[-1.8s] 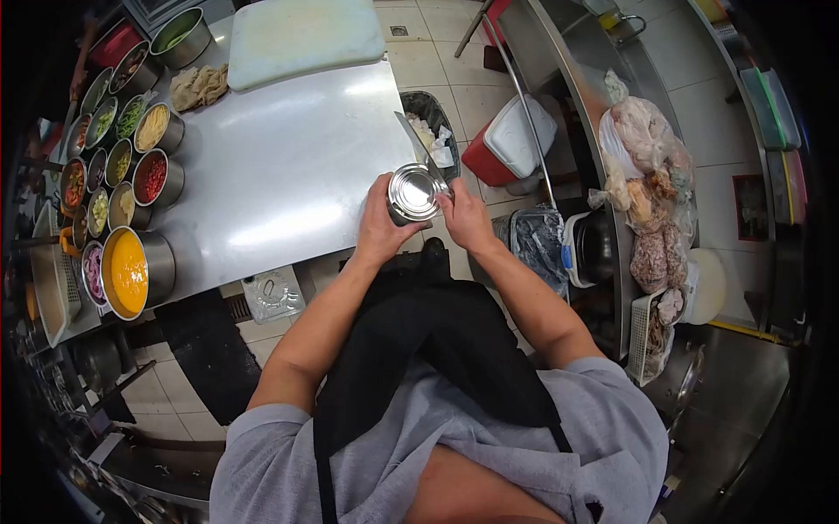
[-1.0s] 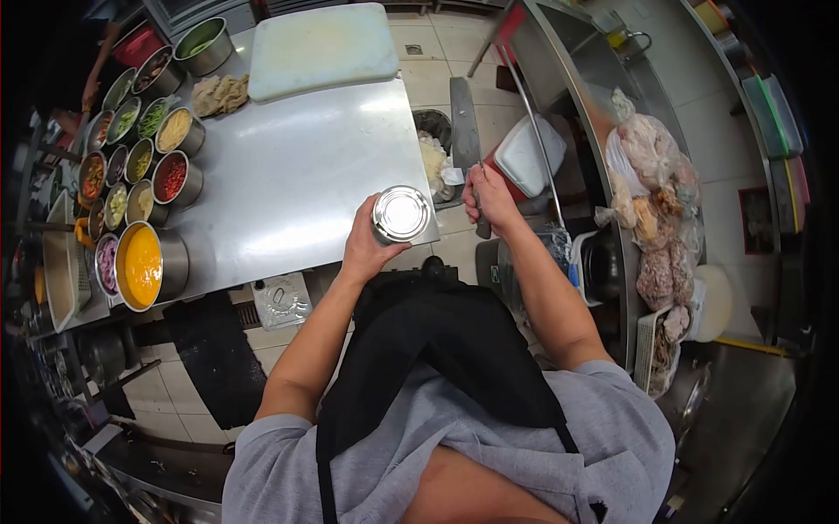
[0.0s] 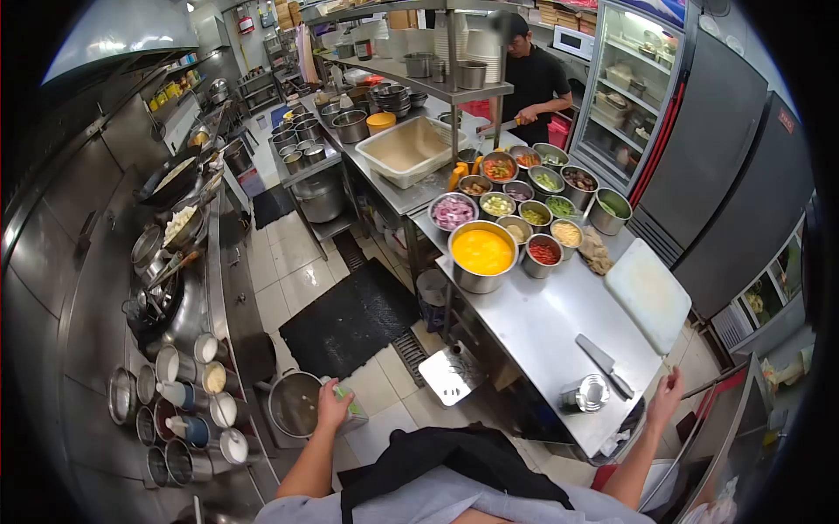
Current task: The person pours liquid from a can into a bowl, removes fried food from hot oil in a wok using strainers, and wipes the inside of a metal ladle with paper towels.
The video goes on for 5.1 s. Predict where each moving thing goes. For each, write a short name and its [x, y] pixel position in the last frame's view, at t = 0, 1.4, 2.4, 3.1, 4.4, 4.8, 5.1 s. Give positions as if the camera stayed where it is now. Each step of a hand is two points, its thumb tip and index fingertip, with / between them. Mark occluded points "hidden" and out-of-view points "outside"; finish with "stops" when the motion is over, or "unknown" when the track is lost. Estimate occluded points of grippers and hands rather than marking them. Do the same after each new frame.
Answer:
white paper bowl: hidden hidden [445, 20] [438, 20] [436, 20] [398, 41] [366, 133]
left hand: [355, 395]/[339, 378] [264, 262]/[263, 261] [267, 211]/[267, 214] [287, 201]/[287, 203] [435, 31]/[434, 20] [410, 32]/[413, 18] [346, 104]/[362, 96]
right hand: [659, 380]/[670, 369] [385, 257]/[391, 258] [445, 19]/[454, 11] [440, 12]/[454, 6] [439, 18]/[444, 15] [392, 50]/[399, 53] [362, 139]/[375, 140]

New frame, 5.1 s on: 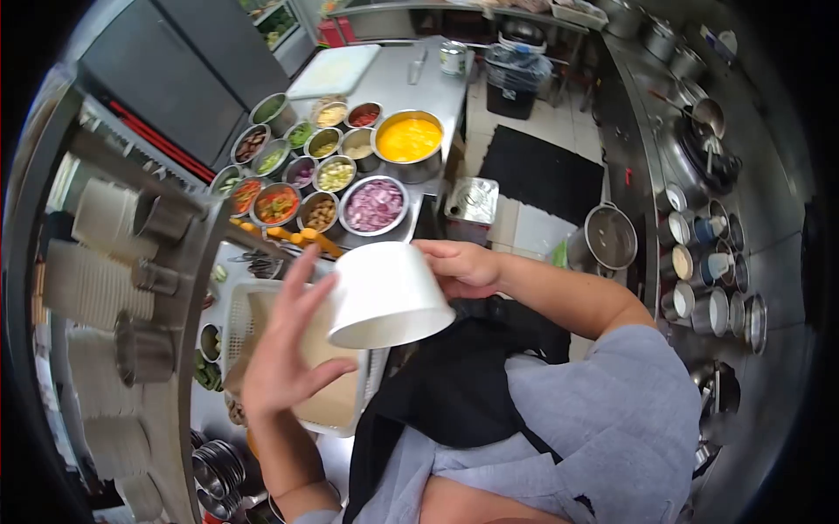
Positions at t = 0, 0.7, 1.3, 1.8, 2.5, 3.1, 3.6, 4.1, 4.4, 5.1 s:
green-labelled tin can: [454, 58] [454, 58] [454, 58] [454, 58] [454, 41] [446, 32] [438, 20] stops
white paper bowl: [387, 296] [607, 161] [495, 81] [489, 54] [478, 31] [471, 26] [455, 38] [461, 29] stops
left hand: [362, 367]/[340, 275] [602, 150]/[595, 145] [486, 73]/[471, 69] [474, 56]/[448, 59] [467, 36]/[449, 40] [457, 41]/[453, 48] [443, 49]/[440, 57] [457, 52]/[454, 61] [474, 37]/[471, 40] outside
right hand: [421, 258]/[394, 256] [644, 211]/[633, 210] [605, 95]/[598, 101] [504, 33]/[499, 41] [461, 25]/[453, 38] [454, 16]/[440, 21] [452, 19]/[433, 6] stops

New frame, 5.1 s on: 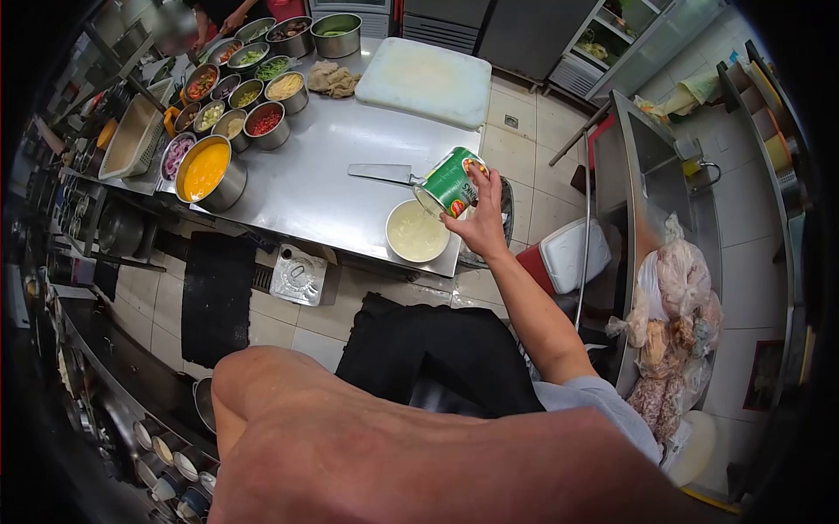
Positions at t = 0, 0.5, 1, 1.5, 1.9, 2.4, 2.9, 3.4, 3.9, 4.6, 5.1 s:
left hand: outside outside [224, 399]/[352, 297] [329, 264]/[328, 253] [349, 331]/[344, 322] [314, 326]/[309, 324] [323, 321]/[319, 317] [334, 308]/[331, 306] [381, 250]/[381, 248] [394, 247]/[388, 248] [391, 243]/[386, 246]
right hand: [447, 216]/[474, 166] [449, 221]/[474, 171] [449, 224]/[471, 173] [449, 222]/[468, 169] [449, 219]/[461, 167] [447, 219]/[460, 167] [448, 224]/[452, 170] stops

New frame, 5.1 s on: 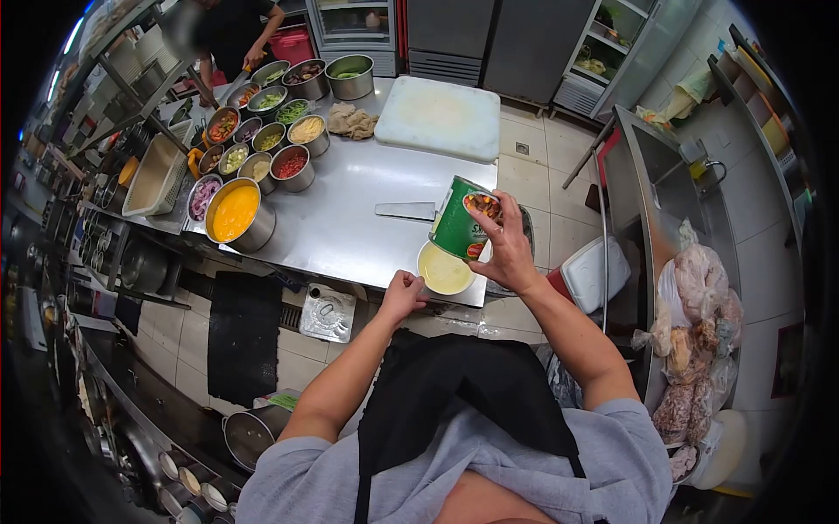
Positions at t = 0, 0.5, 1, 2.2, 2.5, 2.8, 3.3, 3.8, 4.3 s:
green-labelled tin can: [469, 222] [467, 224] [469, 224] [476, 232] [504, 206] [514, 175] [402, 100] [403, 92] [403, 92]
left hand: [422, 278]/[417, 281] [422, 277]/[417, 281] [411, 283]/[406, 286] [359, 360]/[354, 364] [350, 383]/[345, 386] [333, 416]/[329, 415] [292, 394]/[291, 395] [288, 415]/[283, 410] [326, 301]/[328, 305]

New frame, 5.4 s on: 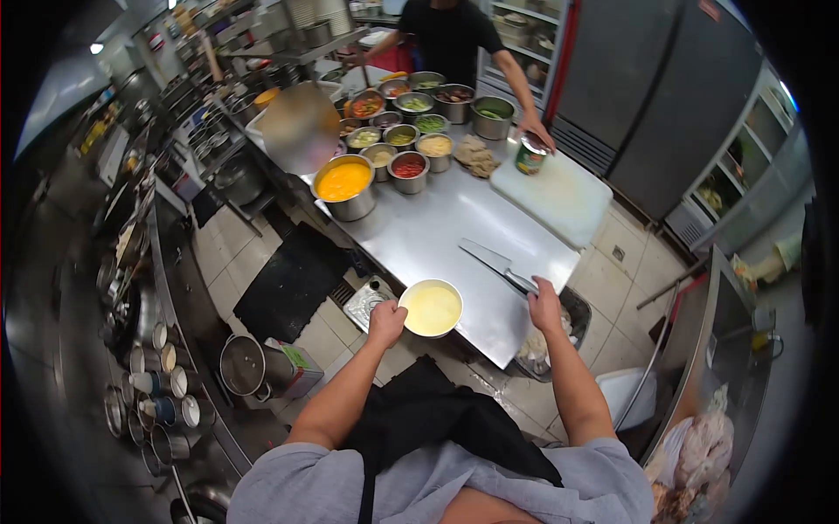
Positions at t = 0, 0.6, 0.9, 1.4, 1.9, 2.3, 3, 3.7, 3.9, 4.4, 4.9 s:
steel kitchen knife: [501, 267] [466, 287] [333, 270] [311, 182] hidden hidden hidden hidden hidden hidden hidden
white paper bowl: [430, 308] [244, 284] [215, 269] [185, 241] [166, 209] [156, 185] [149, 168] [148, 130] [146, 124] [130, 117] [123, 117]
left hand: [400, 309]/[396, 316] [224, 293]/[225, 301] [200, 282]/[203, 286] [173, 252]/[174, 254] [155, 218]/[155, 222] [147, 193]/[147, 196] [140, 173]/[140, 176] [141, 133]/[139, 136] [139, 126]/[137, 129] [124, 118]/[124, 120] [117, 118]/[116, 120]
right hand: [531, 295]/[536, 278] [441, 308]/[452, 300] [310, 278]/[309, 258] [276, 167]/[282, 160] [269, 140]/[284, 127] [150, 122]/[148, 121] [129, 131]/[128, 131] [165, 123]/[165, 123] [161, 122]/[161, 122] [158, 135]/[159, 136] [151, 138]/[152, 140]

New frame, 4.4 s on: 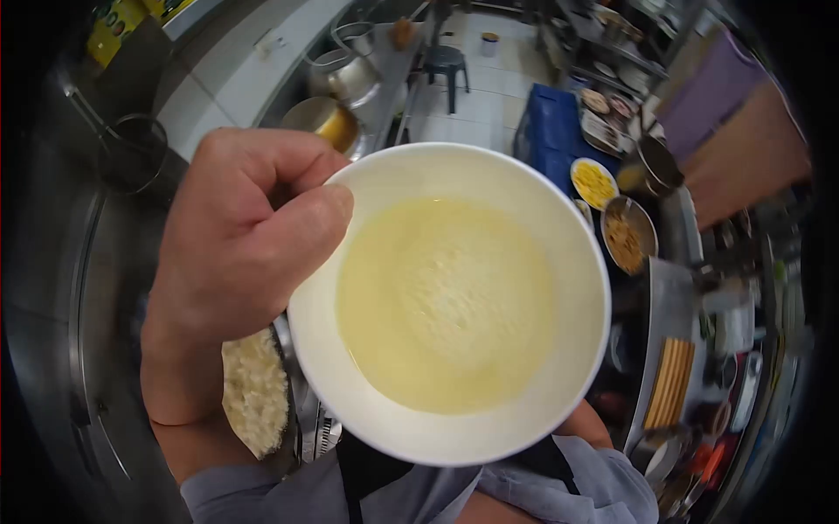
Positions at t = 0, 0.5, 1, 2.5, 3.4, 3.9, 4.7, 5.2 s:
white paper bowl: [448, 304] [332, 33] [316, 19] outside outside outside [430, 180] [607, 220]
left hand: [336, 191]/[311, 235] [219, 26]/[202, 57] [169, 8]/[148, 55] unknown
right hand: [490, 333]/[485, 322] [449, 221]/[444, 220] [468, 222]/[466, 221] [496, 229]/[497, 229] [492, 227]/[494, 228] [495, 221]/[495, 225] [541, 344]/[541, 347] [558, 391]/[555, 389]

